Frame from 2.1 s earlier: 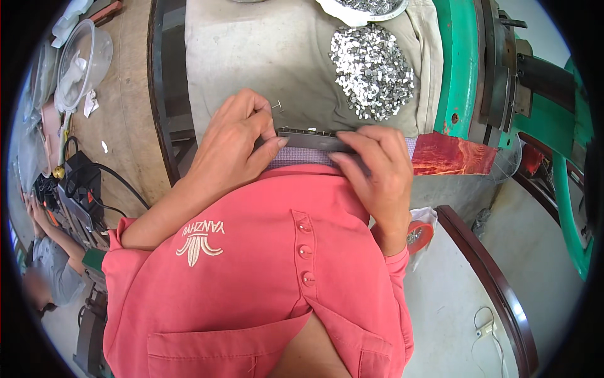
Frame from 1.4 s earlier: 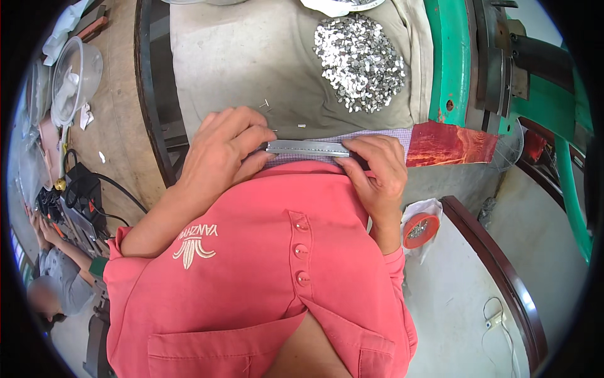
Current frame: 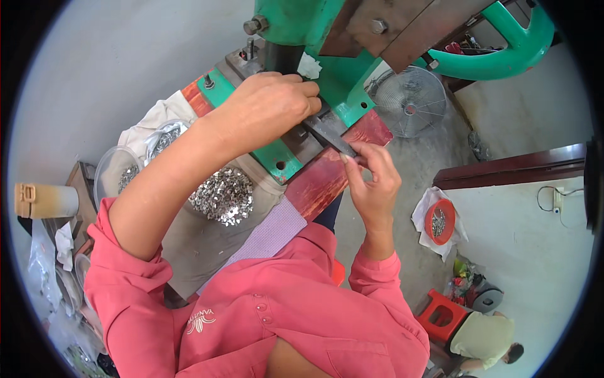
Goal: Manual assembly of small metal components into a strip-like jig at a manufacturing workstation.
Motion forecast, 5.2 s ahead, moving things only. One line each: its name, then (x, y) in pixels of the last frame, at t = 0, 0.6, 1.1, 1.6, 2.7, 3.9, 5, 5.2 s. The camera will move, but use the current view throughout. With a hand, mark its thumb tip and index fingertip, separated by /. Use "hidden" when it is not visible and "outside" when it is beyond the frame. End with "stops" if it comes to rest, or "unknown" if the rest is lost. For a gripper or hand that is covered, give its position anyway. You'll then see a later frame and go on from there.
slotted metal strip jig: (327, 135) (322, 146) (297, 116) (296, 115) (295, 116) (294, 113) (298, 112) (299, 111)
flat dark metal cover plate: (329, 136) (325, 147) (298, 117) (296, 115) (296, 117) (295, 113) (299, 111) (300, 111)
left hand: (295, 118)/(300, 109) (297, 131)/(297, 125) (278, 148)/(298, 113) (278, 146)/(296, 113) (314, 149)/(255, 81) (315, 139)/(256, 83) (320, 141)/(267, 82) (318, 143)/(265, 83)
right hand: (346, 158)/(354, 147) (333, 165)/(342, 154) (313, 146)/(321, 133) (319, 105)/(316, 95) (310, 101)/(307, 96) (316, 128)/(313, 114) (338, 124)/(339, 116) (334, 101)/(333, 95)

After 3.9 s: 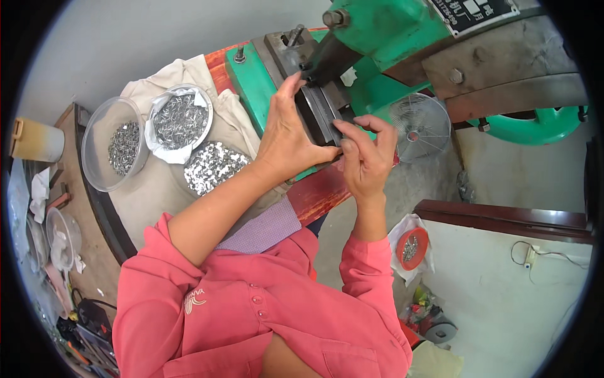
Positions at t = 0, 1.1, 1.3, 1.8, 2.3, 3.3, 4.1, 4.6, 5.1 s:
left hand: (333, 146)/(293, 73) (336, 150)/(306, 76) (334, 150)/(304, 76) (331, 152)/(326, 102) (330, 150)/(323, 99) (316, 144)/(303, 71) (332, 146)/(312, 74) stops
right hand: (340, 137)/(341, 122) (359, 139)/(362, 131) (361, 115)/(361, 108) (345, 102)/(341, 101) (346, 141)/(355, 134) (331, 147)/(346, 141) (344, 145)/(345, 131) (340, 145)/(337, 127) (353, 148)/(353, 137)

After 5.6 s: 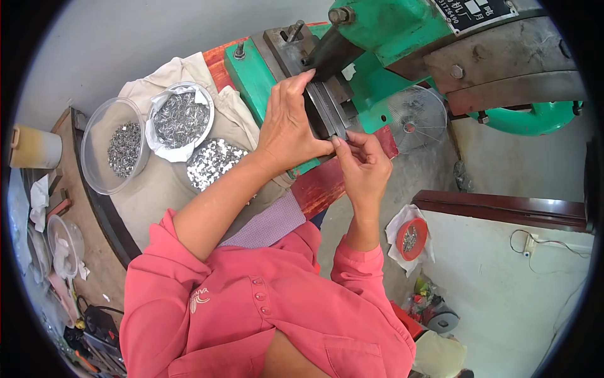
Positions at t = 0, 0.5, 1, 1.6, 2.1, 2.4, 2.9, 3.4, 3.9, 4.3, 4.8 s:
slotted metal strip jig: (327, 111) (326, 112) (329, 112) (322, 111) (322, 116) (327, 118) (330, 124) (334, 130) (337, 132) (356, 188) (222, 232)
flat dark metal cover plate: (327, 111) (328, 113) (331, 113) (326, 112) (328, 119) (331, 121) (335, 126) (339, 132) (342, 135) (361, 190) (218, 230)
left hand: (330, 139)/(310, 71) (328, 146)/(306, 63) (336, 144)/(308, 66) (331, 138)/(302, 67) (317, 139)/(302, 62) (306, 134)/(290, 75) (320, 151)/(342, 127) (324, 153)/(342, 127) (325, 151)/(342, 124) (339, 201)/(357, 185) (212, 245)/(207, 209)
right hand: (332, 142)/(345, 135) (345, 146)/(349, 138) (346, 95)/(340, 94) (325, 141)/(342, 143) (329, 148)/(345, 150) (333, 151)/(347, 155) (332, 154)/(345, 153) (342, 93)/(334, 97) (327, 152)/(342, 141) (352, 200)/(354, 189) (228, 233)/(231, 226)

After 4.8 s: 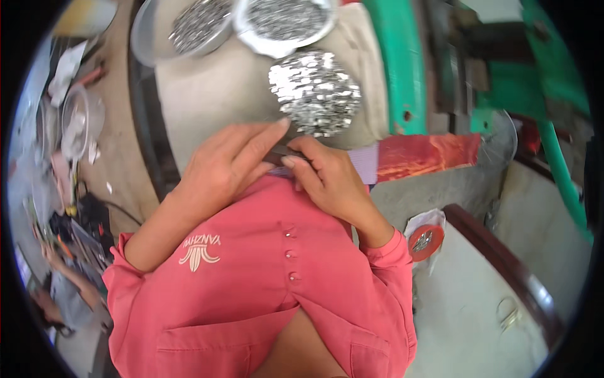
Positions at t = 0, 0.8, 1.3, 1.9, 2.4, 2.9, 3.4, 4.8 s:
slotted metal strip jig: (282, 157) (260, 143) (264, 144) (262, 141) (254, 148) (263, 146) (247, 146) (236, 149)
flat dark metal cover plate: (283, 154) (256, 148) (260, 148) (260, 147) (270, 135) (305, 108) (314, 109) (314, 109)
left hand: (262, 167)/(279, 124) (233, 161)/(231, 138) (234, 165)/(231, 141) (236, 164)/(232, 141) (234, 165)/(228, 140) (231, 157)/(226, 145) (230, 162)/(222, 143) (231, 160)/(227, 148)
right hand: (287, 161)/(294, 154) (285, 153)/(306, 139) (286, 152)/(311, 137) (287, 156)/(302, 139) (301, 146)/(298, 127) (324, 124)/(326, 111) (260, 150)/(256, 141) (255, 145)/(254, 139)

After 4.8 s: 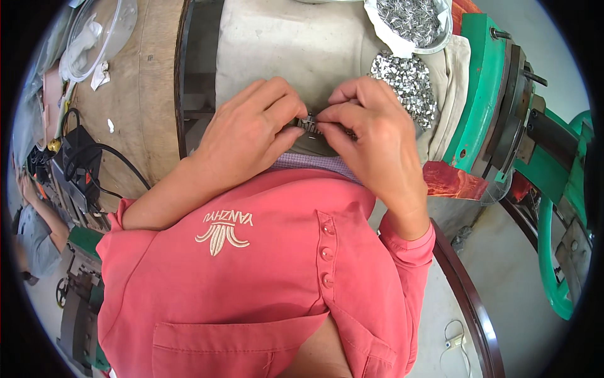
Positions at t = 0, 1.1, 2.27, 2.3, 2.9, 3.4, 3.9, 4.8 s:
slotted metal strip jig: (314, 126) (322, 127) (323, 126) (323, 125) (309, 122) (333, 128) (325, 125) (317, 122)
left hand: (290, 130)/(294, 117) (292, 115)/(296, 106) (280, 98)/(284, 89) (281, 98)/(285, 89) (290, 97)/(290, 89) (289, 110)/(290, 102) (292, 126)/(295, 118) (289, 121)/(296, 112)
right hand: (331, 126)/(333, 120) (336, 123)/(335, 115) (332, 116)/(334, 116) (334, 115)/(337, 116) (325, 123)/(328, 125) (374, 119)/(371, 106) (372, 136)/(360, 121) (365, 143)/(354, 132)

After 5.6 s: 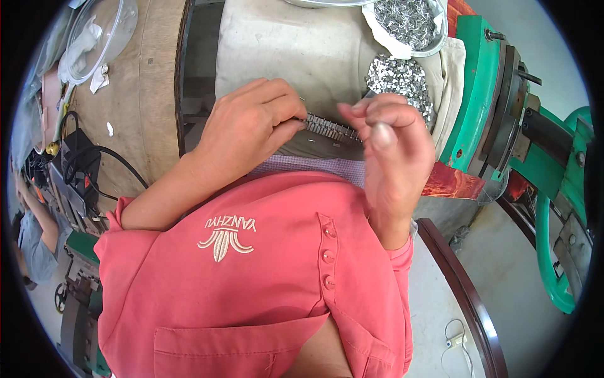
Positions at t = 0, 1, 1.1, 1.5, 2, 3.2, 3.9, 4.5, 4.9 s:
slotted metal strip jig: (327, 129) (312, 126) (313, 127) (326, 128) stops
left hand: (291, 126)/(295, 115) (284, 131)/(281, 115) (284, 131)/(282, 115) (287, 145)/(291, 136) (289, 152)/(296, 143) (279, 95)/(281, 88) (277, 94)/(281, 84) (278, 93)/(282, 81) (289, 85)/(291, 75)
right hand: (366, 126)/(365, 119) (310, 115)/(313, 108) (311, 115)/(315, 109) (344, 158)/(348, 150) (334, 155)/(338, 151) (356, 96)/(354, 85) (313, 114)/(319, 107) (319, 119)/(324, 109) (321, 119)/(326, 111)

